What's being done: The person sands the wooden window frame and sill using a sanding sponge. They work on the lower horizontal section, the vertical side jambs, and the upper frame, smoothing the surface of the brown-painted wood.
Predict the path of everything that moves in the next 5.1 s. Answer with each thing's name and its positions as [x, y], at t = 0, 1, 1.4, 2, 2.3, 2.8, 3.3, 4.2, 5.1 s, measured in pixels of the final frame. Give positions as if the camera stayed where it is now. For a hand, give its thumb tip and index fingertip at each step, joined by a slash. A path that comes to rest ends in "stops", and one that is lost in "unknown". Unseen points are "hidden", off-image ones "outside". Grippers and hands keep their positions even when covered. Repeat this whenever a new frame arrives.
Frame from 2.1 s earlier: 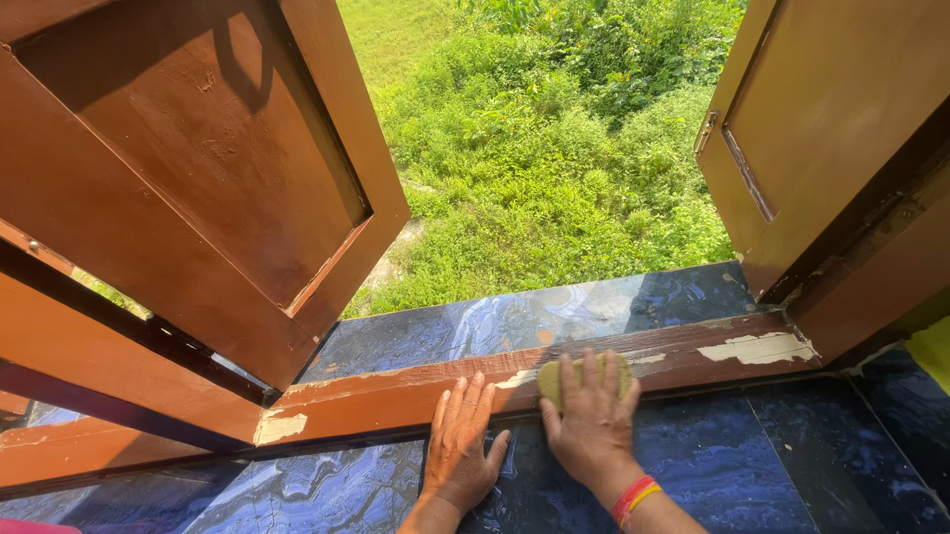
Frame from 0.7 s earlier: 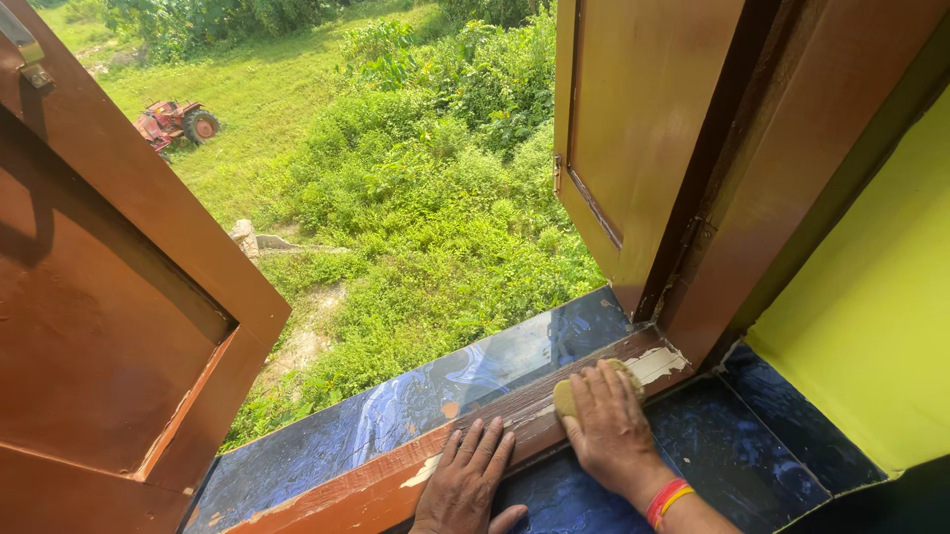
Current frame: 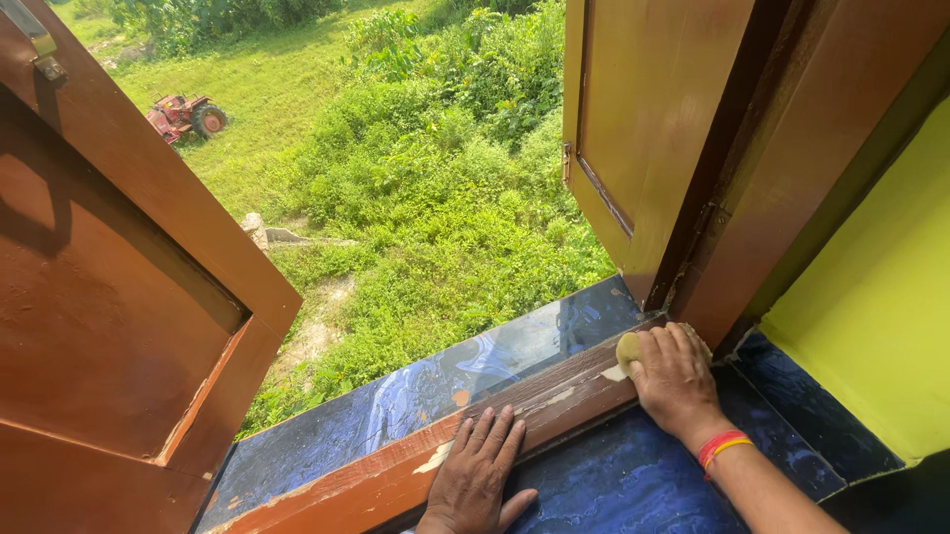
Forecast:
yellow sanding sponge: [647, 349] [616, 370] [651, 348] [583, 392] [646, 351] [648, 354] [644, 365] [747, 383] [750, 311]
left hand: [537, 496]/[515, 422] [541, 500]/[517, 424] [540, 501]/[516, 425] [540, 500]/[516, 424] [540, 501]/[516, 425] [539, 502]/[515, 426] [537, 500]/[513, 427] [534, 466]/[512, 418] [652, 422]/[628, 355]
right hand: [632, 370]/[639, 338] [591, 395]/[600, 355] [629, 369]/[638, 335] [559, 425]/[564, 384] [626, 375]/[634, 344] [623, 369]/[635, 338] [611, 392]/[621, 352] [745, 385]/[750, 369] [769, 305]/[760, 304]

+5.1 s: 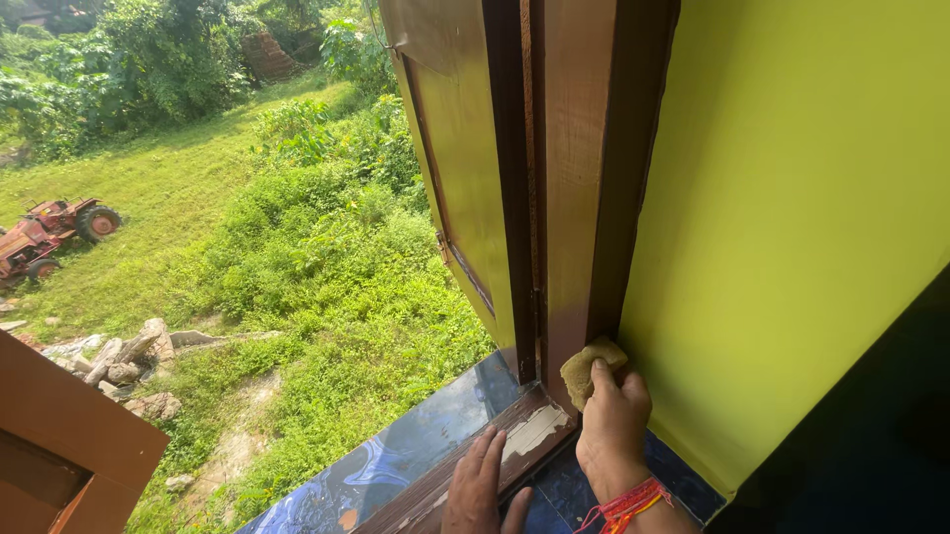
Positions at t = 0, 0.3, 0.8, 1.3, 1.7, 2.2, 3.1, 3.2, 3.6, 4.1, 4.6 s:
yellow sanding sponge: [591, 369] [591, 390] [600, 394] [598, 248] [592, 62] outside outside outside outside hidden hidden
left hand: [529, 492]/[497, 431] [583, 439]/[555, 379] [590, 429]/[580, 406] [574, 294]/[564, 275] [561, 122]/[548, 96] outside outside outside outside outside unknown
right hand: [601, 362]/[599, 361] [600, 369]/[600, 374] [603, 422]/[610, 410] [599, 305]/[620, 266] [587, 141]/[616, 80] outside outside outside outside unknown

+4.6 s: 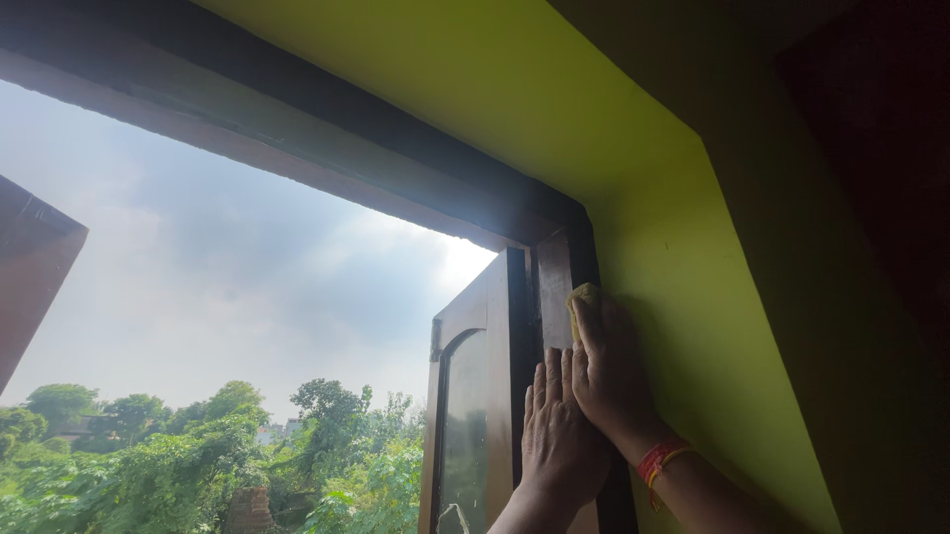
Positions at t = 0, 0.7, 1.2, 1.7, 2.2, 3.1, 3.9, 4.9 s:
yellow sanding sponge: [585, 307] [574, 229] [578, 223] [583, 208] [583, 215] [582, 226] [581, 240] [590, 226]
left hand: [613, 409]/[568, 344] [601, 339]/[563, 286] [602, 328]/[572, 277] [606, 351]/[590, 311] [596, 361]/[591, 319] [597, 342]/[578, 287] [605, 344]/[588, 292] [610, 365]/[585, 305]
right hand: [578, 337]/[576, 296] [575, 256]/[569, 220] [583, 252]/[567, 220] [594, 232]/[578, 219] [592, 237]/[576, 227] [580, 233]/[572, 211] [589, 258]/[573, 227] [595, 246]/[580, 221]

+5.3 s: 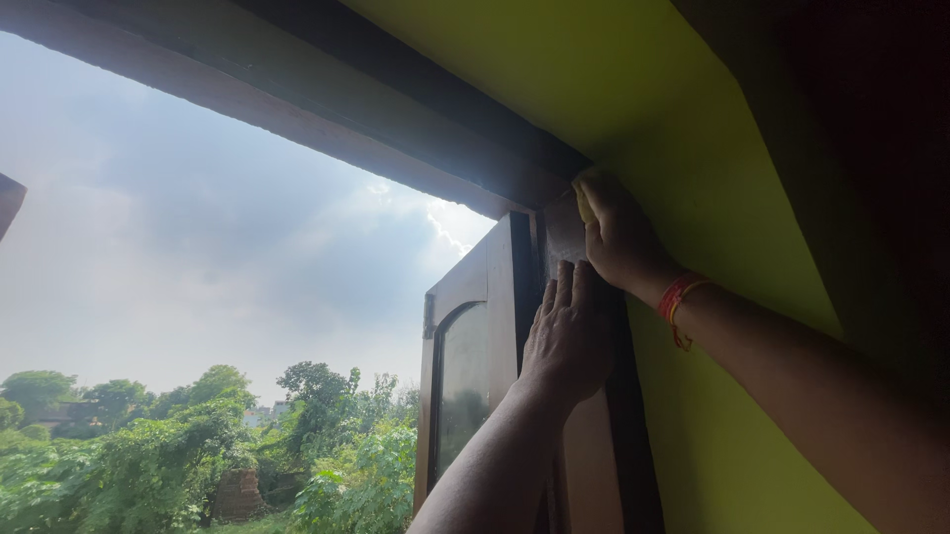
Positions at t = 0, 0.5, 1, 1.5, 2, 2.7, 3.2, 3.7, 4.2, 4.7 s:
yellow sanding sponge: [586, 194] [586, 199] [582, 238] [546, 214] [553, 212] [540, 226] [539, 211] [547, 205] stops
left hand: [604, 316]/[595, 272] [597, 338]/[578, 285] [610, 371]/[584, 317] [620, 368]/[573, 316] [615, 368]/[580, 319] [615, 371]/[576, 322] [610, 365]/[573, 322] [619, 371]/[582, 321] [617, 369]/[583, 320] [625, 376]/[587, 326]
right hand: [596, 214]/[575, 189] [591, 224]/[578, 206] [591, 271]/[574, 238] [552, 233]/[531, 217] [563, 240]/[536, 229] [560, 241]/[526, 234] [552, 225]/[538, 220] [567, 218]/[530, 209] [558, 227]/[532, 221] [570, 230]/[538, 217]

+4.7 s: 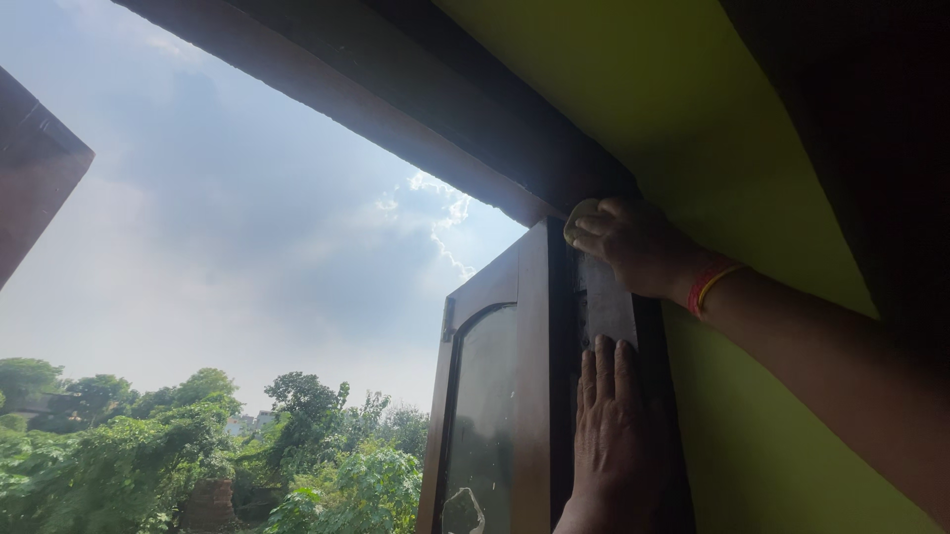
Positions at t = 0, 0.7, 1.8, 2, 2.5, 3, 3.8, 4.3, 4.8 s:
yellow sanding sponge: [583, 223] [579, 307] [577, 399] [591, 398] [592, 412] [592, 470] [576, 526] outside outside
left hand: [653, 400]/[613, 346] [654, 404]/[608, 341] outside/[607, 486] outside/[616, 512] outside outside outside outside outside
right hand: [600, 250]/[568, 235] [600, 318]/[568, 316] [603, 428]/[569, 417] [625, 433]/[586, 417] [622, 448]/[583, 427] [631, 520]/[587, 493] outside outside outside

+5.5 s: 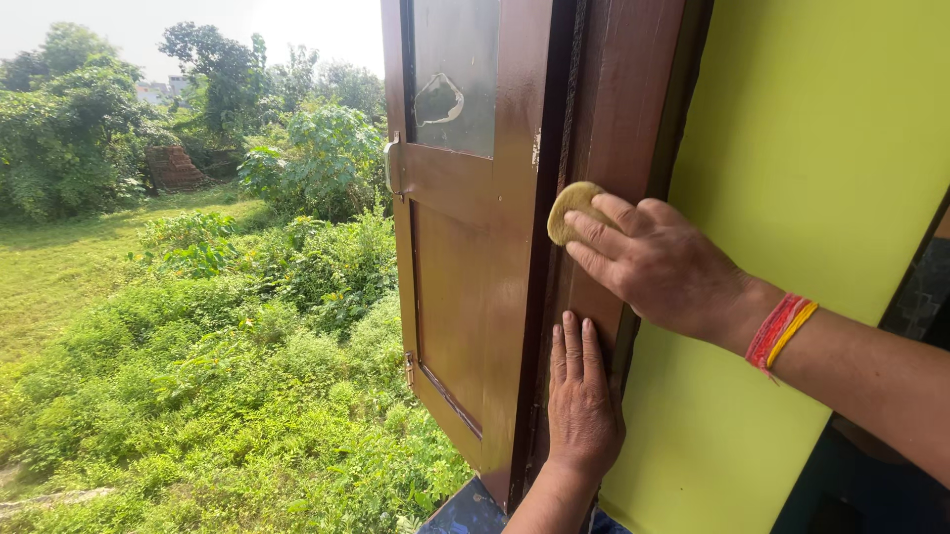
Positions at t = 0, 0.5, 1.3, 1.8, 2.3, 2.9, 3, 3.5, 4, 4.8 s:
yellow sanding sponge: [576, 214] [571, 262] [562, 348] [566, 345] [553, 397] [550, 442] [539, 482] [532, 511] stops
left hand: [610, 373]/[580, 323] [593, 418]/[569, 365] [585, 469]/[555, 416] [583, 486]/[545, 437] [571, 526]/[533, 473] outside/[523, 513] outside/[525, 518] outside/[514, 531] outside/[518, 530] outside/[520, 524]
right hand: [606, 265]/[579, 243] [602, 316]/[577, 296] [587, 395]/[568, 374] [594, 408]/[574, 384] [582, 458]/[565, 433] [564, 501]/[548, 470] outside/[537, 507] outside outside outside

